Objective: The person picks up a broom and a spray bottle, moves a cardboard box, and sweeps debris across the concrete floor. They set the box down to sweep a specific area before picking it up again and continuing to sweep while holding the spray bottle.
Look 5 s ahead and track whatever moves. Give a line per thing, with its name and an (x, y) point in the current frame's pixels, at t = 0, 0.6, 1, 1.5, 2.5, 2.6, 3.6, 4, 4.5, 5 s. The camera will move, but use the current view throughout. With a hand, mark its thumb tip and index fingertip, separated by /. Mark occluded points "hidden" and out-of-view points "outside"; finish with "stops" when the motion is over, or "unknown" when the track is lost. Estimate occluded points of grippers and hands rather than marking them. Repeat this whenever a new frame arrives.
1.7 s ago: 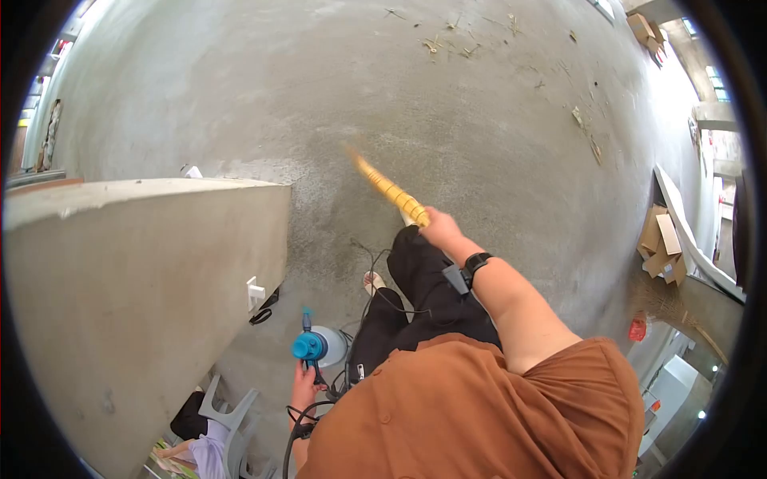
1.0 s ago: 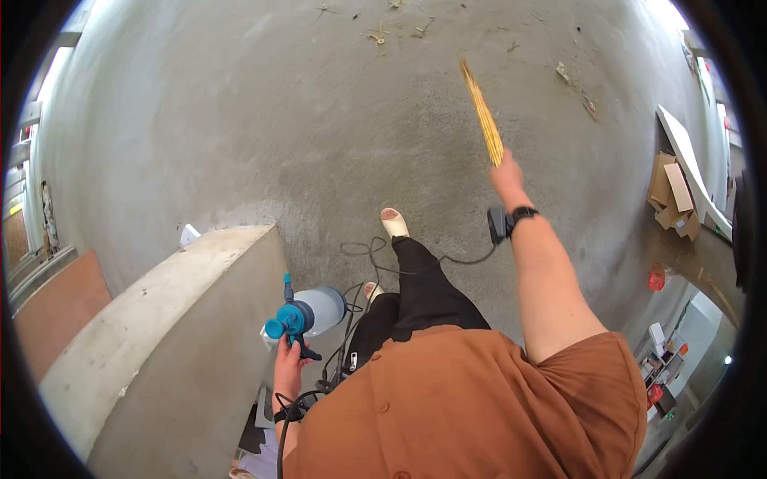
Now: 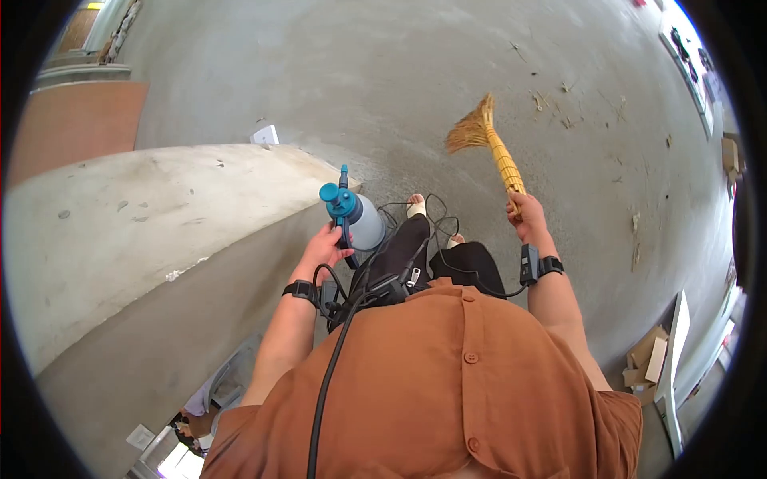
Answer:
yellow straw broom: (496, 146) (441, 72) (415, 42) (312, 95) (473, 64) (488, 53) outside outside (203, 82) (201, 158)
spray bottle with teal pump: (355, 217) (340, 186) (349, 189) (360, 208) (324, 137) (322, 134) (262, 113) (250, 103) (253, 118) (254, 131)
small white paper leaflet: hidden hidden hidden hidden hidden hidden (232, 180) (232, 180) (232, 180) (262, 125)
left hand: (338, 224)/(346, 222) (325, 201)/(331, 199) (338, 204)/(340, 201) (348, 222)/(350, 221) (306, 151)/(315, 150) (303, 146)/(311, 144) (255, 120)/(262, 122) (245, 112)/(253, 114) (251, 121)/(257, 129) (251, 130)/(259, 142)
right hand: (512, 192)/(513, 192) (468, 110)/(469, 111) (441, 74)/(444, 77) (335, 115)/(338, 113) (483, 93)/(488, 91) (503, 88)/(509, 85) outside/(456, 1) outside (218, 68)/(223, 71) (210, 153)/(215, 153)

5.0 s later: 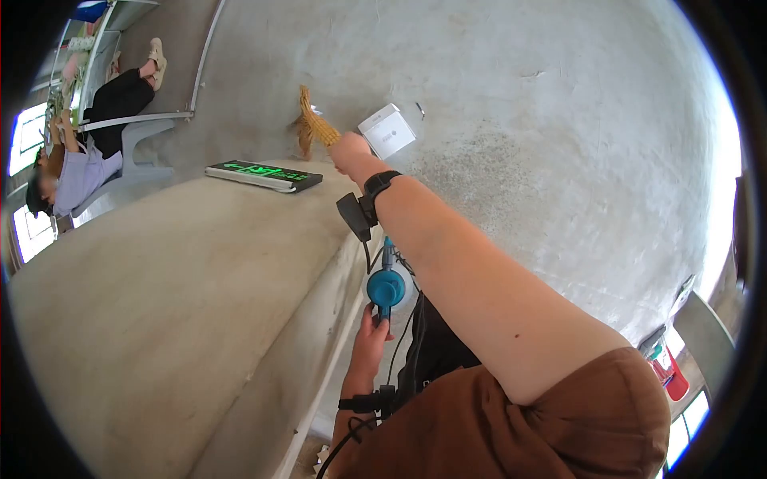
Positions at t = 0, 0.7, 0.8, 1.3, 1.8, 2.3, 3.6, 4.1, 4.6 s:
yellow straw broom: (316, 125) (555, 274) (559, 307) (579, 297) (563, 373) (539, 416) (605, 468) (511, 436) (429, 432)
spray bottle with teal pump: (388, 286) (409, 278) (413, 273) (448, 275) (531, 271) (576, 312) (616, 377) (594, 327) (572, 340)
small white cardboard box: (387, 131) (562, 258) (576, 299) (571, 367) stops
small white paper leaflet: (424, 170) (530, 230) (543, 269) (563, 352) stops
left hand: (385, 321)/(374, 304) (399, 305)/(392, 287) (403, 303)/(395, 283) (433, 291)/(428, 272) (524, 276)/(521, 257) (586, 306)/(585, 294) (631, 369)/(626, 370) (601, 323)/(595, 323) (575, 331)/(567, 334)
right hand: (333, 148)/(336, 154) (551, 298)/(554, 299) (553, 316)/(559, 315) (569, 326)/(567, 329) (548, 385)/(543, 388) (523, 426)/(520, 424) outside (480, 451)/(475, 448) (412, 441)/(408, 437)

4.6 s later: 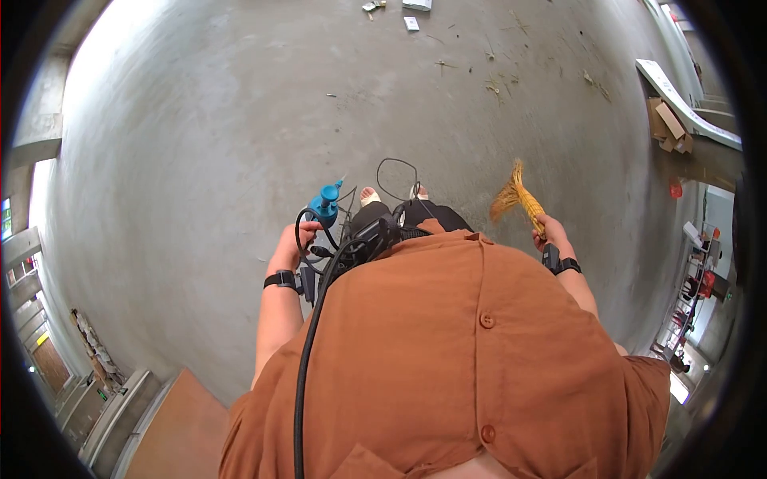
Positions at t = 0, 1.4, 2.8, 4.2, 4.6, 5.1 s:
yellow straw broom: (524, 198) (534, 245) (516, 211) (524, 185) (527, 162) (534, 129)
spray bottle with teal pump: (324, 211) (345, 187) (262, 100) (256, 122) (220, 175) (196, 292)
left hand: (312, 237)/(322, 229) (328, 204)/(337, 195) (251, 102)/(263, 96) (251, 148)/(264, 137) (229, 195)/(232, 178) (197, 299)/(194, 284)
right hand: (538, 214)/(536, 220) (540, 262)/(535, 265) (531, 240)/(524, 246) (547, 216)/(540, 225) (551, 195)/(545, 203) (559, 167)/(553, 177)

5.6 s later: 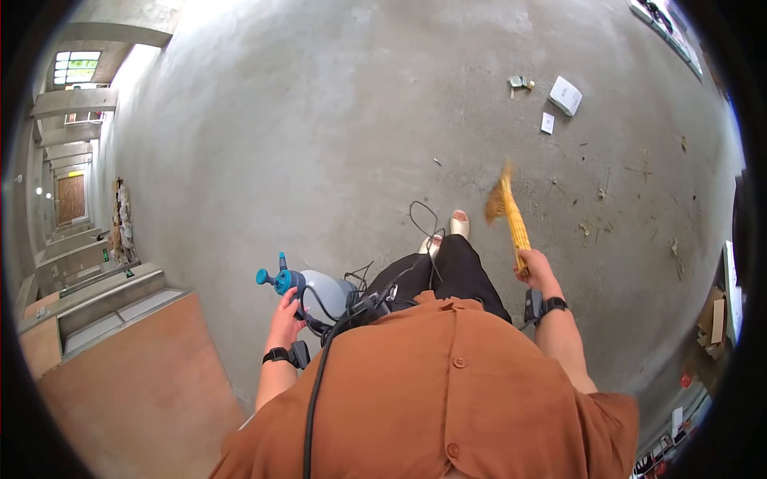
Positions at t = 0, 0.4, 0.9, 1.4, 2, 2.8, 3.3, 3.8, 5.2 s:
yellow straw broom: (512, 213) (438, 177) (591, 159) (582, 224) (633, 224) (569, 80) (733, 201) (622, 286) hidden
spray bottle with teal pump: (312, 291) (321, 287) (320, 286) (330, 227) (344, 178) (246, 270) (270, 202) (380, 70) (334, 1)
small white paper leaflet: (548, 122) (548, 122) (548, 122) (548, 122) (548, 122) (548, 122) (645, 210) (618, 288) (618, 288)
left hand: (296, 300)/(296, 288) (299, 301)/(299, 290) (299, 300)/(299, 288) (326, 239)/(330, 231) (332, 195)/(340, 186) (211, 295)/(226, 272) (205, 258)/(237, 229) (143, 142)/(221, 95) (163, 98)/(256, 53)
right hand: (519, 249)/(519, 252) (454, 193)/(457, 198) (569, 185)/(571, 192) (582, 249)/(581, 252) (626, 245)/(620, 252) (568, 121)/(569, 127) (713, 262)/(716, 252) (609, 350)/(613, 336) (697, 340)/(700, 345)

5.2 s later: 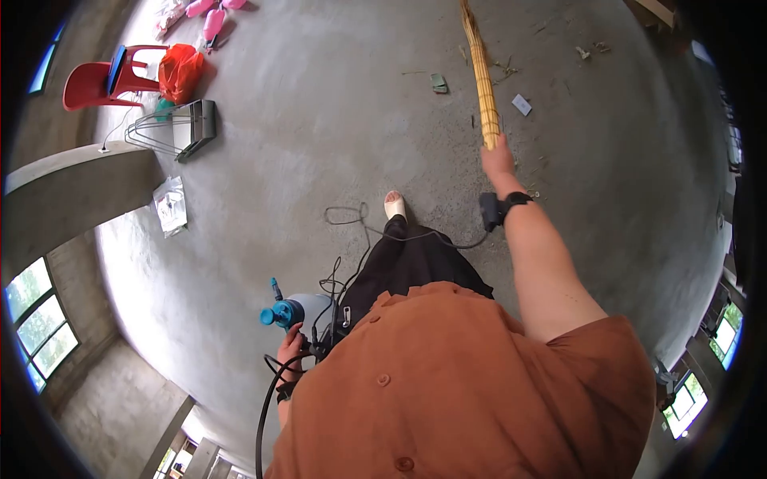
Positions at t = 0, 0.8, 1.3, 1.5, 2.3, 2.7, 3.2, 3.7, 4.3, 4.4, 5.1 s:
yellow straw broom: (482, 74) (580, 335) (548, 390) (546, 378) (590, 339) (641, 230) (599, 348) (656, 274) (676, 308) (680, 308) (707, 232)
spray bottle with teal pump: (300, 313) (306, 283) (309, 306) (294, 275) (333, 153) (313, 153) (389, 94) (506, 105) (627, 220) (623, 233) (605, 256)
left hand: (300, 334)/(301, 323) (288, 311)/(297, 296) (271, 344)/(281, 318) (254, 307)/(270, 288) (267, 175)/(289, 161) (251, 168)/(280, 155) (330, 98)/(358, 95) (460, 83)/(464, 82) (646, 255)/(626, 229) (641, 276)/(623, 249) (608, 317)/(593, 290)
right hand: (486, 148)/(499, 135) (570, 350)/(563, 353) (531, 403)/(525, 403) (536, 386)/(532, 389) (570, 357)/(564, 355) (604, 287)/(596, 284) (579, 358)/(569, 360) (639, 286)/(634, 285) (667, 319)/(661, 322) (673, 313)/(667, 316) (697, 263)/(691, 263)

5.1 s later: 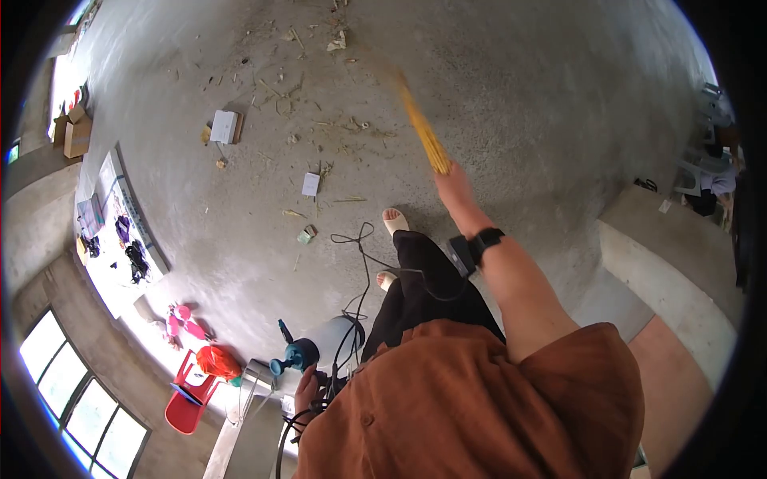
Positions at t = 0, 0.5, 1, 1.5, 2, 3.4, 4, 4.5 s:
yellow straw broom: (422, 126) (341, 120) (440, 221) (462, 248) (528, 215) (321, 18) (468, 39) outside
spray bottle with teal pump: (319, 346) (316, 348) (304, 349) (286, 367) (283, 353) (293, 196) (295, 167) (314, 139)
left hand: (314, 377)/(315, 368) (313, 374)/(313, 362) (305, 367)/(304, 355) (281, 378)/(289, 378) (305, 370)/(291, 361) (310, 227)/(303, 210) (310, 199)/(302, 184) (329, 161)/(322, 151)
right hand: (437, 171)/(441, 168) (378, 158)/(378, 159) (469, 244)/(467, 247) (494, 273)/(496, 274) (549, 236)/(547, 239) (341, 24)/(344, 27) (484, 50)/(484, 54) outside

